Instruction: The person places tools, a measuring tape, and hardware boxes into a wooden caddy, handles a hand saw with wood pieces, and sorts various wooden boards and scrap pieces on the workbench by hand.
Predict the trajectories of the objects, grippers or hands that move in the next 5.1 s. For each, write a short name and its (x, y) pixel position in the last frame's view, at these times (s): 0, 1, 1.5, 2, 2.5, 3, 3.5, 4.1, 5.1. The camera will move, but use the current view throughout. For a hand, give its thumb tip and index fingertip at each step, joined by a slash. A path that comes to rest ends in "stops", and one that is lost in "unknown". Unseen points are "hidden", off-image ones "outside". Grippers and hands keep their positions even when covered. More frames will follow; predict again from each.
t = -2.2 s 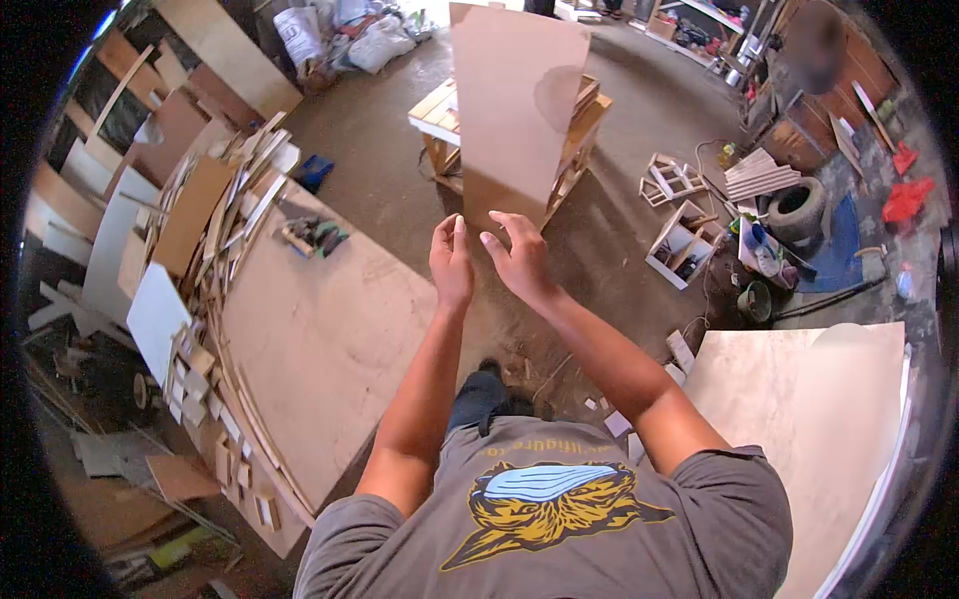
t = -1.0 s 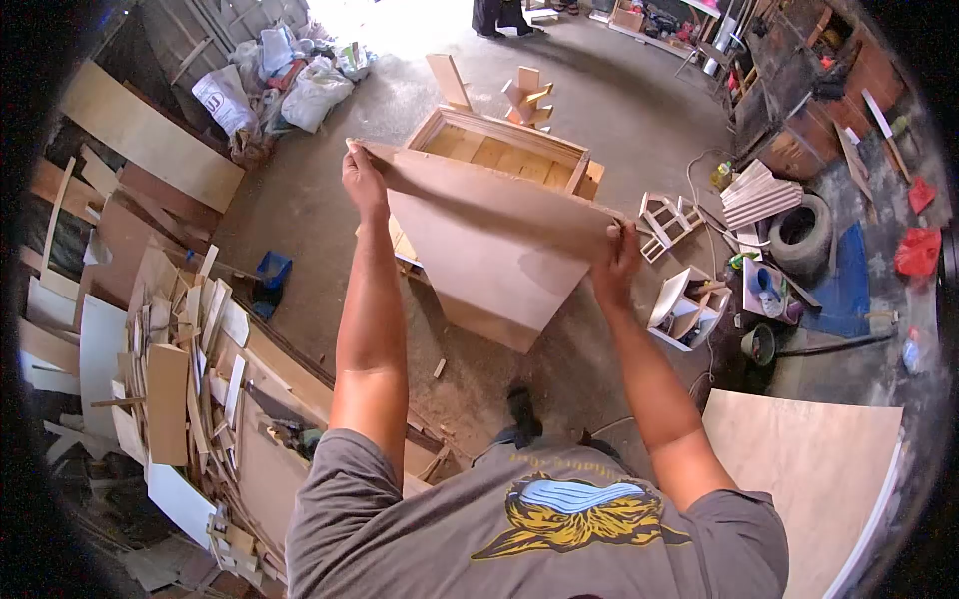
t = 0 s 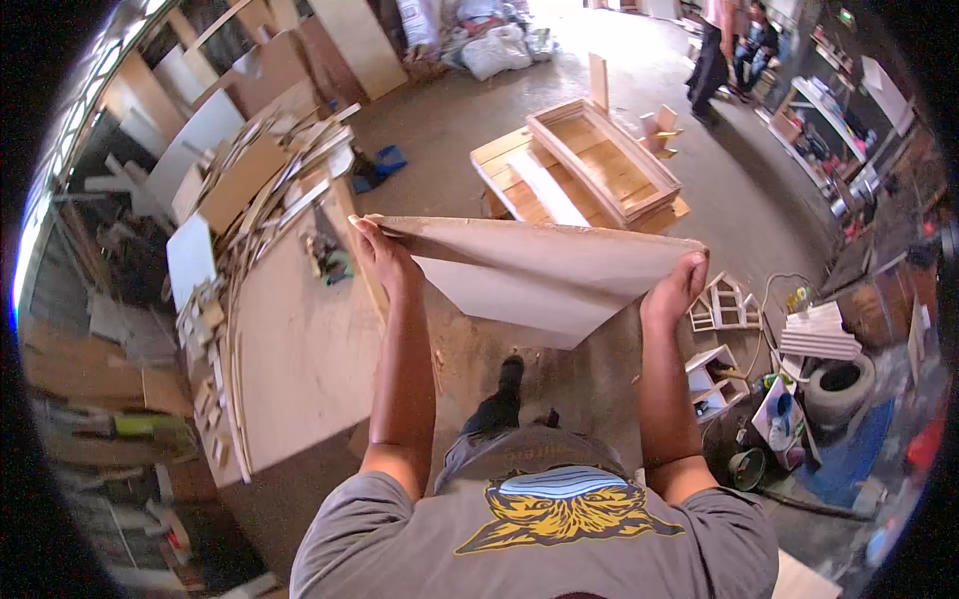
large tan plywood board: (532, 273) (291, 587) outside outside (186, 575) (150, 518) (128, 465) (113, 437) (92, 419)
left hand: (354, 221)/(381, 220) outside outside outside outside (145, 559)/(145, 554) (116, 499)/(117, 494) (105, 475)/(105, 469) (82, 444)/(84, 446)
right hand: (697, 251)/(684, 244) (280, 505)/(284, 495) (211, 556)/(212, 547) (184, 549)/(188, 552) (146, 524)/(151, 528) (122, 476)/(125, 476) (105, 426)/(108, 428) (89, 401)/(90, 401) (73, 382)/(74, 385)

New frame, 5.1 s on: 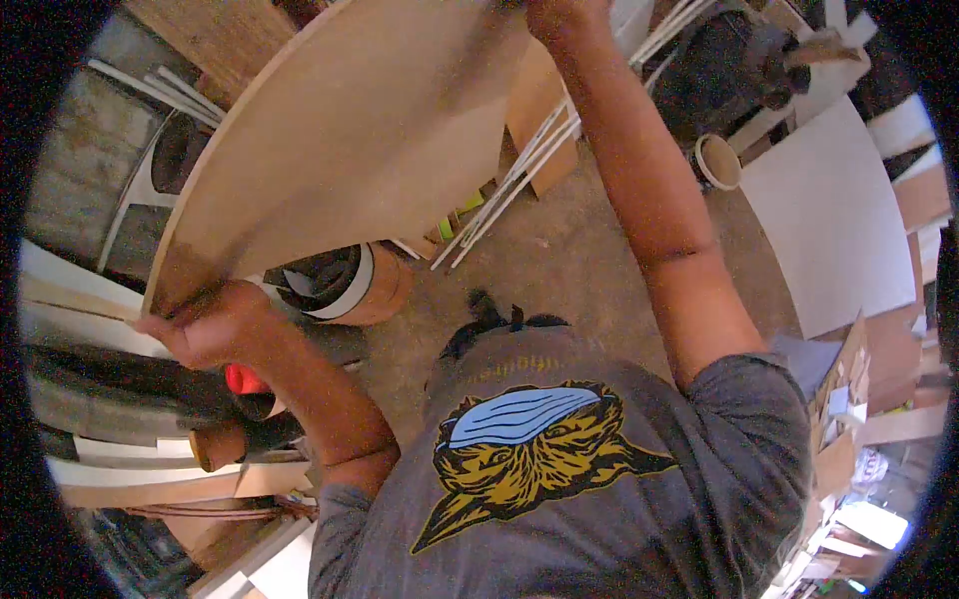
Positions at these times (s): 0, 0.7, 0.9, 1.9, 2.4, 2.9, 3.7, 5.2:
large tan plywood board: (360, 135) (436, 64) (446, 62) (411, 57) stops
left hand: (136, 327)/(143, 268) (275, 82)/(278, 74) (311, 60)/(306, 64) (317, 26)/(299, 44) (367, 7)/(340, 19) outside/(543, 9) (749, 495)/(742, 496) outside
right hand: outside outside outside outside outside (560, 8)/(569, 5) (736, 498)/(746, 494) outside

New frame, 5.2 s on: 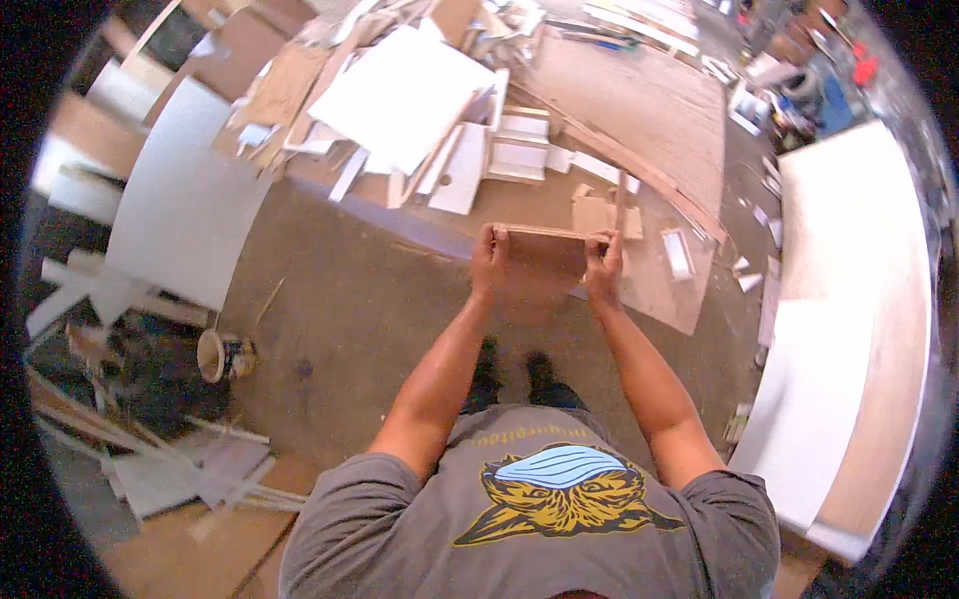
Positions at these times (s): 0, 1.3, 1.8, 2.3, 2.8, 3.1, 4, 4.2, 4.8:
narrow reddish-brown board: (542, 270) outside outside (236, 587) (249, 575) (251, 584) (261, 585) (261, 585) hidden
left hand: (502, 229)/(503, 236) outside outside outside outside/(261, 597) outside (204, 548)/(205, 545) (182, 510)/(183, 504) (210, 434)/(214, 421)
right hand: (589, 235)/(596, 233) outside/(217, 593) outside (207, 590)/(204, 587) (223, 582)/(220, 577) (227, 591)/(225, 586) (198, 552)/(193, 545) (179, 513)/(174, 504) (209, 440)/(208, 420)

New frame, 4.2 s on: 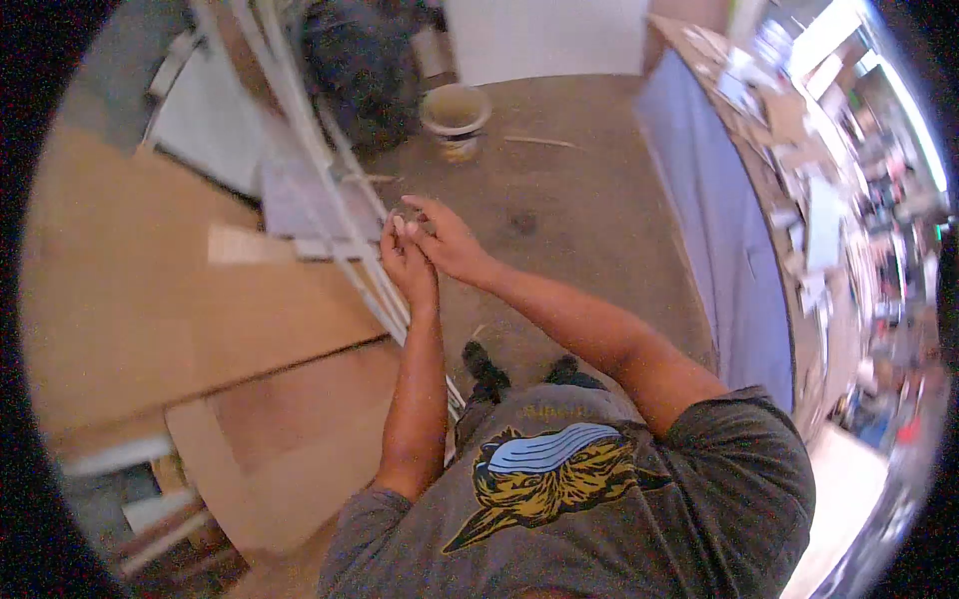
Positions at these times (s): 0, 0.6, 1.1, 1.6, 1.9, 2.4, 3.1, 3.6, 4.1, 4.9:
white square panel: (823, 225) (823, 225) (823, 225) (823, 225) (823, 225) (823, 225) (822, 217) (820, 191) (818, 167) (815, 166)
left hand: (402, 225)/(398, 214) (783, 297)/(779, 288) (822, 344)/(819, 341) (849, 321)/(843, 319) (843, 294)/(836, 291) (818, 225)/(803, 224) (818, 214)/(816, 223) (818, 184)/(815, 188) (817, 157)/(815, 164) (832, 210)/(822, 212)
right hand: (411, 228)/(409, 200) (786, 303)/(790, 288) (825, 347)/(828, 342) (850, 325)/(850, 326) (845, 309)/(845, 311) (835, 260)/(831, 260) (823, 253)/(827, 261) (831, 231)/(834, 233) (832, 200)/(837, 206) (844, 214)/(845, 218)

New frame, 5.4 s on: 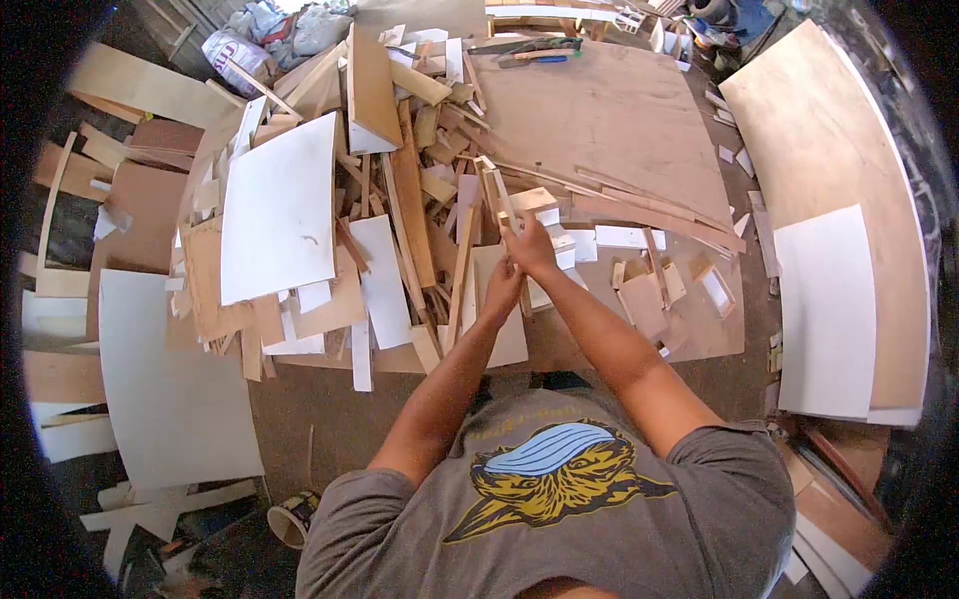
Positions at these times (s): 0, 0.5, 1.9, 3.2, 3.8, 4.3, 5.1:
miniature wooden staircase: (532, 222) (528, 222) (418, 190) (430, 231) stops
small brown plywood rectangle: (644, 304) (644, 304) (644, 304) (640, 293) (654, 274) (653, 255) (624, 239)
small tan plywood rectangle: hidden hidden hidden hidden (710, 271) (710, 271) (656, 262)
left hand: (524, 263)/(515, 251) (473, 296)/(441, 283) (372, 224)/(388, 214) (623, 309)/(618, 313) (637, 302)/(627, 293) (647, 309)/(634, 286) (630, 297)/(612, 300)
right hand: (503, 229)/(520, 216) (511, 234)/(515, 227) (383, 211)/(397, 189) (637, 317)/(658, 297) (657, 290)/(669, 273) (665, 265)/(667, 258) (627, 237)/(629, 226)

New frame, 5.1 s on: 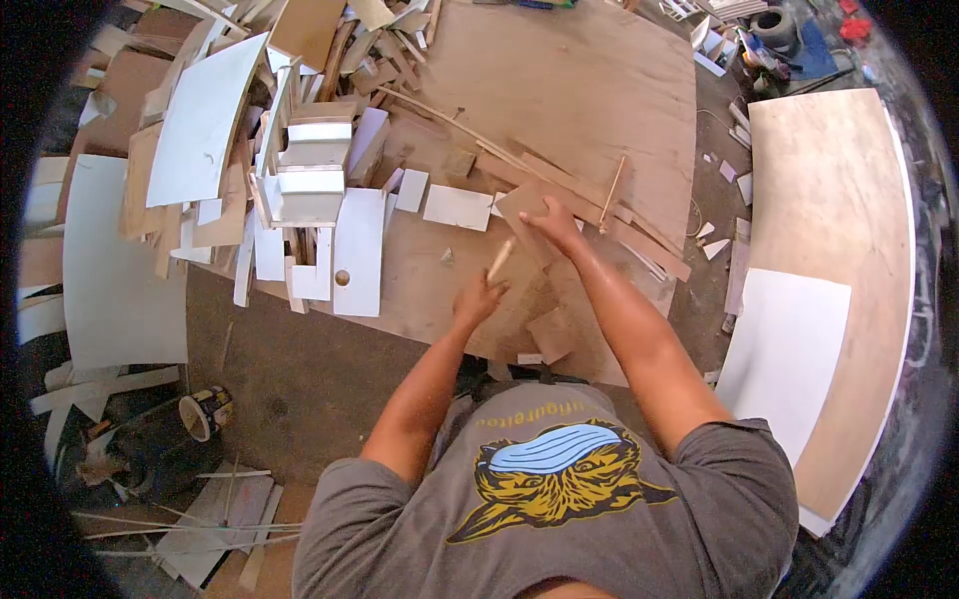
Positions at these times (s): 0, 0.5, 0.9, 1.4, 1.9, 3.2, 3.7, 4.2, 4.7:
small brown plywood rectangle: (526, 217) (443, 216) (449, 216) (451, 271) (478, 288) (402, 358) (305, 344) (159, 208) (208, 137)
small tan plywood rectangle: (501, 261) (392, 264) (404, 256) (463, 245) (517, 259) (357, 375) (241, 360) (117, 220) (180, 142)
short white wood offcut: (457, 207) (457, 207) (441, 196) (434, 242) (461, 259) hidden hidden hidden hidden
long white wood offcut: (538, 217) (538, 217) (538, 217) (539, 219) (532, 236) (429, 331) (329, 305) (215, 199) (258, 125)
left hand: (507, 285)/(490, 281) (410, 267)/(406, 268) (411, 263)/(407, 259) (442, 260)/(444, 251) (462, 276)/(466, 266) (389, 323)/(414, 310) (313, 304)/(318, 285) (194, 194)/(205, 186) (249, 135)/(234, 131)
right hand: (524, 216)/(537, 204) (454, 223)/(467, 187) (451, 215)/(473, 195) (509, 223)/(521, 196) (548, 250)/(557, 241) (411, 343)/(437, 313) (305, 318)/(313, 267) (211, 220)/(234, 191) (242, 160)/(268, 138)

